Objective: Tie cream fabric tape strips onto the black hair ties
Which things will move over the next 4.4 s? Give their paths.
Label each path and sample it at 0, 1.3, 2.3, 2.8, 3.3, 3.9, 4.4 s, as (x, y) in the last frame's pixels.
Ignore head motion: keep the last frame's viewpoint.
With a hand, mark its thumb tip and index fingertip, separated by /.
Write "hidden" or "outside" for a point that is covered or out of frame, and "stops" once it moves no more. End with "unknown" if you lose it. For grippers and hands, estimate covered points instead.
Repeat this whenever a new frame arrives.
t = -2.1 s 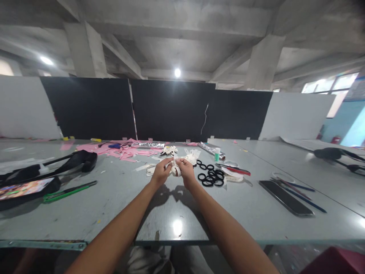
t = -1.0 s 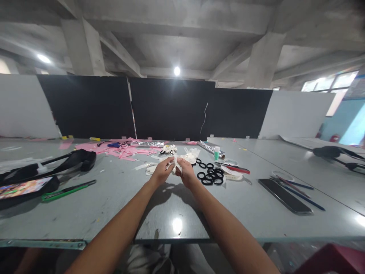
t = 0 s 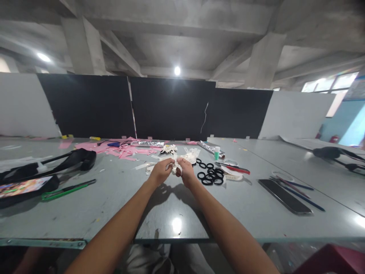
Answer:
left hand: (171, 166)/(176, 164) (176, 162)/(177, 163) (176, 161)/(179, 160) (176, 160)/(179, 156) (173, 158)/(172, 153) (176, 160)/(175, 154) (172, 157)/(170, 154)

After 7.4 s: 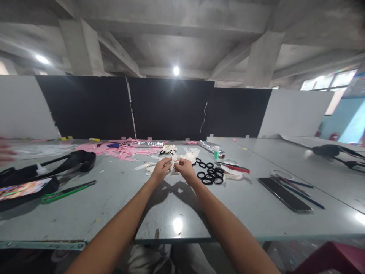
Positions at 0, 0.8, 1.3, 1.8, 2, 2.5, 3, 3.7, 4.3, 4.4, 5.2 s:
left hand: (171, 163)/(174, 160) (176, 162)/(178, 158) (169, 157)/(169, 153) (173, 160)/(173, 157) (172, 158)/(172, 156) (173, 159)/(173, 161) (174, 160)/(174, 161) (169, 157)/(171, 155) (174, 160)/(172, 166) (174, 160)/(172, 165) (171, 156)/(171, 149)
right hand: (175, 165)/(175, 165) (176, 163)/(174, 162) (173, 161)/(175, 162) (176, 159)/(175, 160) (177, 159)/(175, 159) (173, 161)/(173, 160) (173, 160)/(173, 160) (170, 163)/(167, 158) (172, 161)/(171, 165) (172, 160)/(170, 163) (172, 158)/(173, 151)

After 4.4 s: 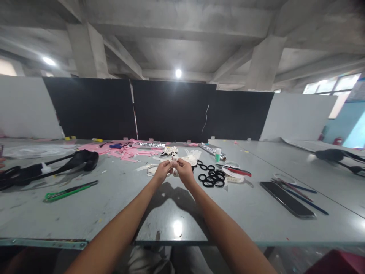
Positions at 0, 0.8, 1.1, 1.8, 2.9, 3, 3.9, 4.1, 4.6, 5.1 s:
cream fabric tape strip: (173, 164) (173, 160) (173, 155) (176, 186) (181, 184) (175, 184) (171, 176) (173, 178) (175, 163) (174, 170)
left hand: (175, 162)/(174, 167) (173, 157)/(172, 151) (170, 157)/(171, 148) (175, 199)/(171, 173) (174, 187)/(177, 181) (173, 183)/(177, 181) (172, 173)/(171, 173) (173, 173)/(173, 171) (173, 156)/(174, 157) (173, 165)/(175, 167)
right hand: (174, 162)/(172, 164) (174, 159)/(175, 153) (176, 158)/(173, 155) (176, 190)/(177, 172) (186, 189)/(183, 174) (183, 189)/(178, 178) (176, 180)/(177, 179) (178, 179)/(177, 175) (176, 157)/(175, 158) (176, 167)/(175, 167)

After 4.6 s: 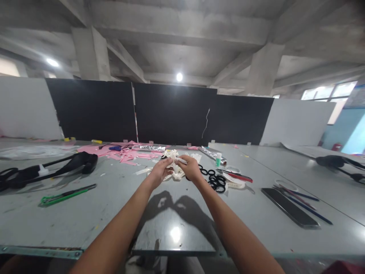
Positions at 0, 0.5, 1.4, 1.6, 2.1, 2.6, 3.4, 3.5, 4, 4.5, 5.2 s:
cream fabric tape strip: (176, 167) (174, 175) (175, 175) (176, 173) (173, 175) (173, 175) (175, 174) (175, 175) (175, 175) (176, 177) (179, 173)
left hand: (174, 160)/(175, 161) (174, 169)/(175, 171) (174, 171)/(175, 174) (173, 170)/(173, 174) (174, 171)/(172, 174) (173, 170)/(173, 173) (175, 172)/(173, 169) (176, 173)/(174, 172) (174, 173)/(175, 175) (178, 179)/(175, 178) (179, 178)/(176, 182)
right hand: (177, 162)/(176, 163) (177, 171)/(176, 172) (178, 171)/(178, 176) (187, 167)/(187, 171) (194, 174)/(192, 172) (177, 178)/(175, 169) (177, 173)/(179, 174) (178, 172)/(179, 173) (179, 172)/(180, 172) (177, 173)/(177, 174) (180, 169)/(181, 170)

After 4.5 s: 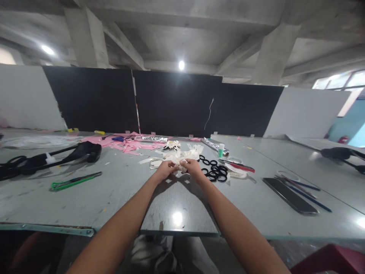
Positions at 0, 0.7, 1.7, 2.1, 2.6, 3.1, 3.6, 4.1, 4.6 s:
cream fabric tape strip: (155, 164) (155, 164) (155, 164) (155, 164) (155, 163) (156, 163) (156, 163) (158, 163) (175, 157)
left hand: (181, 168)/(178, 168) (181, 167)/(179, 171) (180, 169)/(177, 174) (175, 163)/(173, 169) (169, 159)/(170, 158) (174, 164)/(175, 167) (154, 164)/(156, 160) (156, 164)/(156, 165) (172, 159)/(171, 158)
right hand: (180, 162)/(180, 163) (183, 158)/(183, 159) (187, 159)/(186, 158) (191, 157)/(190, 156) (180, 170)/(180, 172) (181, 173)/(180, 169) (179, 168)/(176, 167) (181, 168)/(177, 167) (180, 161)/(179, 152)

